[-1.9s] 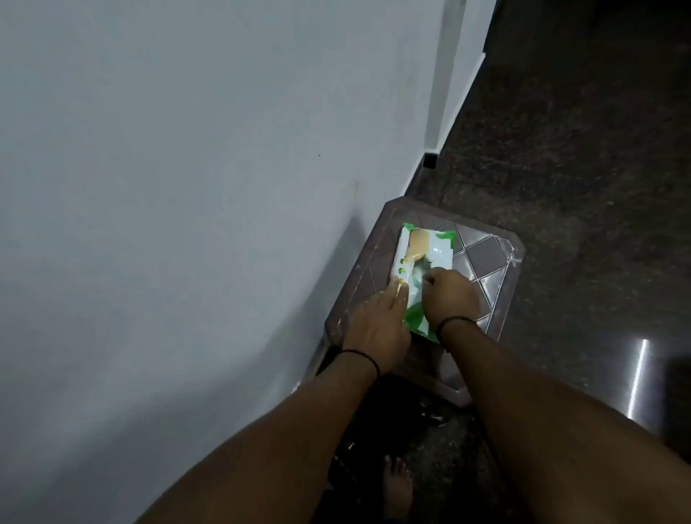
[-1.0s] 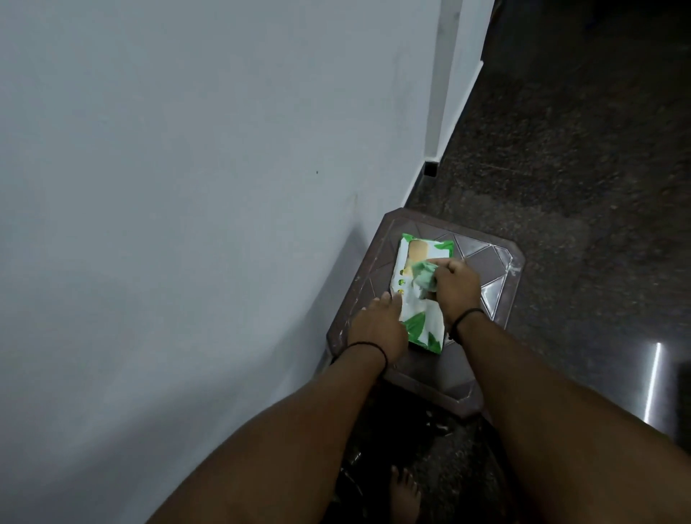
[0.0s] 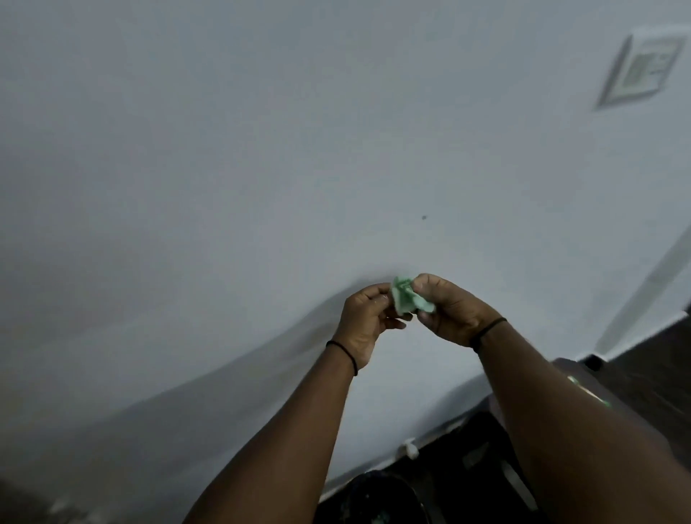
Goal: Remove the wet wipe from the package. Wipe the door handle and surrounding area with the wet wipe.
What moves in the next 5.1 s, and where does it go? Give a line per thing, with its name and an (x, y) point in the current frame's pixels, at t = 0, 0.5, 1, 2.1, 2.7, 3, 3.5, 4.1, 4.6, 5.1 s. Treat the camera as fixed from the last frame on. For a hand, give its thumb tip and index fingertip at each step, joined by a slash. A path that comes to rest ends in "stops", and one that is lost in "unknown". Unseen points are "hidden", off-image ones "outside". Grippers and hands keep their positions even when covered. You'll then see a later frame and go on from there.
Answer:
light green wet wipe: (407, 297) (180, 353) outside hidden hidden hidden hidden hidden hidden hidden
left hand: (391, 297)/(406, 294) (160, 351)/(177, 337) outside unknown
right hand: (411, 286)/(413, 292) (184, 340)/(171, 341) outside unknown

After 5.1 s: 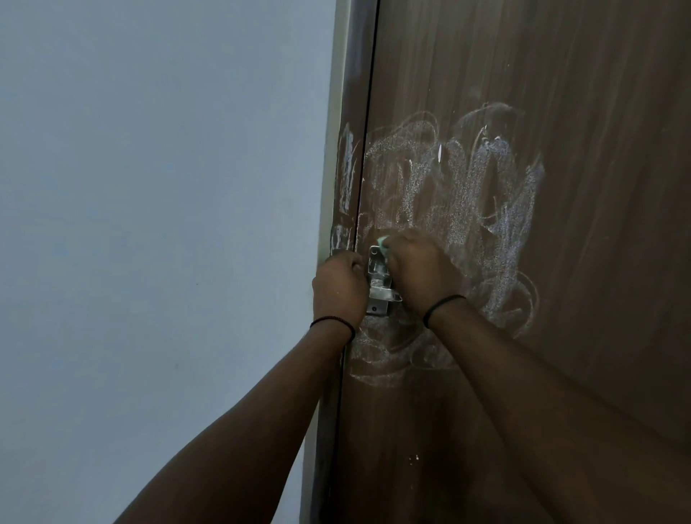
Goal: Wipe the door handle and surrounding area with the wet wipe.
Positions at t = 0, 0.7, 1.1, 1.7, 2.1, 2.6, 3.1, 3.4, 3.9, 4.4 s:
light green wet wipe: (382, 244) (371, 255) (378, 245) (372, 263) (389, 262) (391, 273) (385, 242) (368, 259) (372, 243) (376, 245)
left hand: (350, 266)/(364, 265) (350, 267)/(361, 263) (353, 273)/(366, 274) (351, 276)/(365, 277) (347, 275)/(357, 274) (359, 278)/(369, 273) (359, 271)/(373, 260) (348, 273)/(352, 254) (367, 255)/(371, 238) (366, 247)/(368, 246)
right hand: (393, 253)/(387, 256) (380, 261)/(379, 269) (385, 260)/(375, 253) (381, 264)/(382, 267) (389, 267)/(393, 268) (391, 268)/(395, 273) (392, 248)/(382, 244) (376, 260)/(370, 255) (385, 239)/(382, 247) (400, 239)/(392, 233)

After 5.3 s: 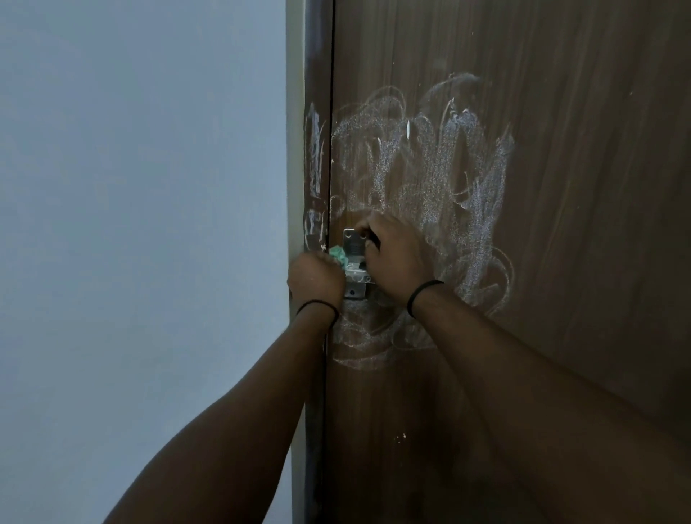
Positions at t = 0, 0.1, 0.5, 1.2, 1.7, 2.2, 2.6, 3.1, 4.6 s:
light green wet wipe: (339, 257) (342, 238) (345, 255) (349, 268) (355, 271) (348, 272) (354, 278) (369, 281) (354, 288)
left hand: (327, 262)/(334, 265) (331, 246)/(340, 247) (337, 257)/(344, 265) (331, 259)/(346, 257) (340, 267)/(346, 265) (340, 276)/(346, 274) (346, 284)/(350, 284) (356, 286)/(363, 288) (333, 270)/(338, 266)
right hand: (374, 242)/(362, 235) (377, 241)/(364, 234) (373, 243)/(363, 246) (360, 260)/(352, 260) (363, 262)/(355, 264) (360, 279)/(354, 282) (372, 284)/(365, 286) (389, 288)/(381, 289) (355, 268)/(345, 270)

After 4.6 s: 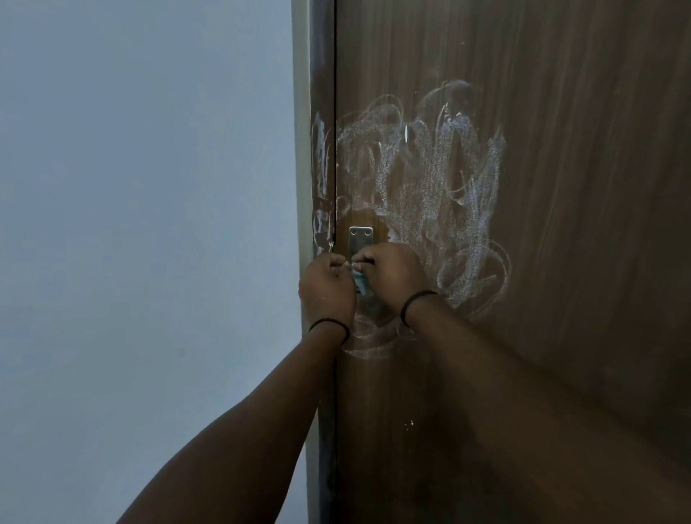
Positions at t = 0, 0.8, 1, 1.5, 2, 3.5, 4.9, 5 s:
light green wet wipe: (360, 281) (406, 278) (414, 276) (412, 274) (371, 287) (355, 265) (374, 223) (371, 232)
left hand: (340, 264)/(344, 260) (353, 260)/(356, 261) (354, 261)/(357, 263) (350, 260)/(353, 264) (349, 272)/(353, 276) (346, 254)/(348, 245) (346, 229)/(349, 221) (346, 228)/(347, 222)
right hand: (360, 262)/(352, 265) (413, 263)/(410, 262) (418, 276)/(414, 271) (422, 282)/(412, 271) (373, 290)/(366, 277) (353, 259)/(346, 262) (381, 224)/(375, 225) (371, 231)/(375, 241)

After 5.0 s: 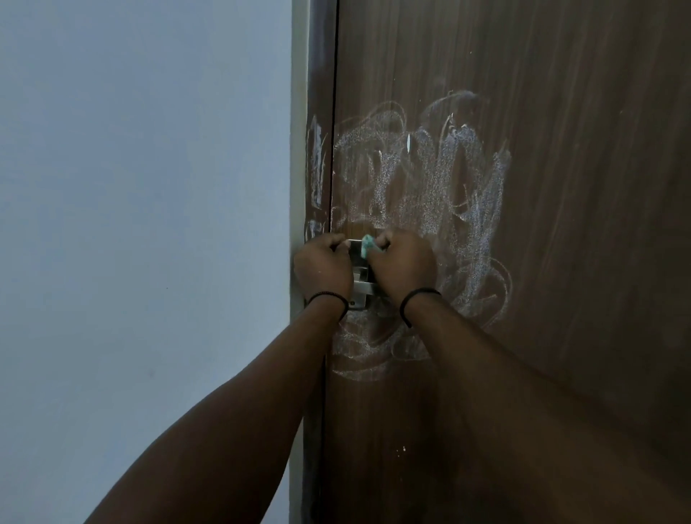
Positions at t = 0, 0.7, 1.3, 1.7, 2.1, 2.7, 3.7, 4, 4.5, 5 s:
light green wet wipe: (368, 245) (368, 256) (328, 238) (350, 240) (341, 260) (341, 277) (346, 311) (348, 311) (383, 312) (376, 301)
left hand: (342, 240)/(342, 233) (352, 253)/(351, 259) (319, 249)/(334, 251) (336, 236)/(340, 225) (329, 263)/(338, 268) (327, 280)/(340, 281) (335, 323)/(347, 315) (339, 323)/(347, 314) (367, 316)/(376, 311) (328, 318)/(339, 314)
right hand: (368, 245)/(372, 256) (373, 255)/(376, 262) (339, 240)/(333, 248) (358, 229)/(350, 231) (365, 248)/(363, 252) (368, 246)/(362, 248) (371, 245)/(362, 244) (391, 286)/(387, 294) (395, 327)/(388, 331) (375, 304)/(376, 306)

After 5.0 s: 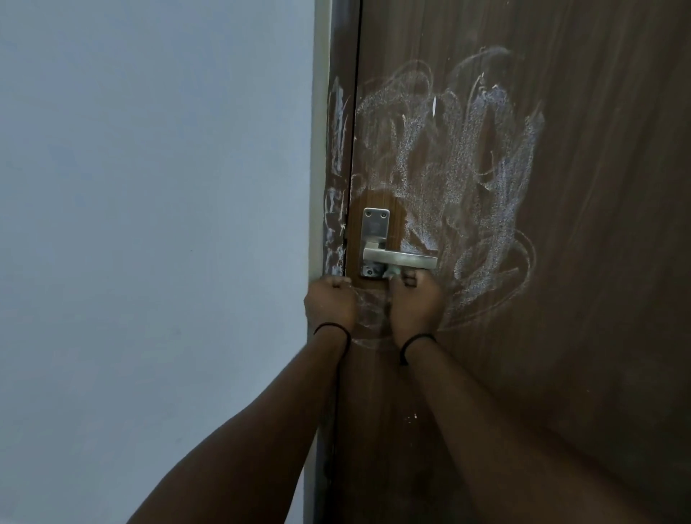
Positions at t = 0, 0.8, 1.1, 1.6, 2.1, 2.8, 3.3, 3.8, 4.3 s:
light green wet wipe: (393, 271) (396, 271) (386, 269) (385, 267) (361, 260) (391, 280) (380, 269) (422, 264) (390, 272)
left hand: (345, 286)/(356, 283) (349, 273)/(356, 270) (342, 262)/(359, 275) (331, 242)/(358, 260) (328, 246)/(361, 263) (345, 249)/(361, 267) (370, 236)/(370, 250) (370, 236)/(370, 256) (367, 255)/(369, 259)
right hand: (392, 274)/(394, 276) (387, 273)/(389, 280) (378, 269)/(380, 274) (377, 265)/(379, 273) (363, 259)/(365, 272) (386, 292)/(393, 293) (383, 239)/(384, 250) (437, 254)/(421, 258) (392, 276)/(383, 269)

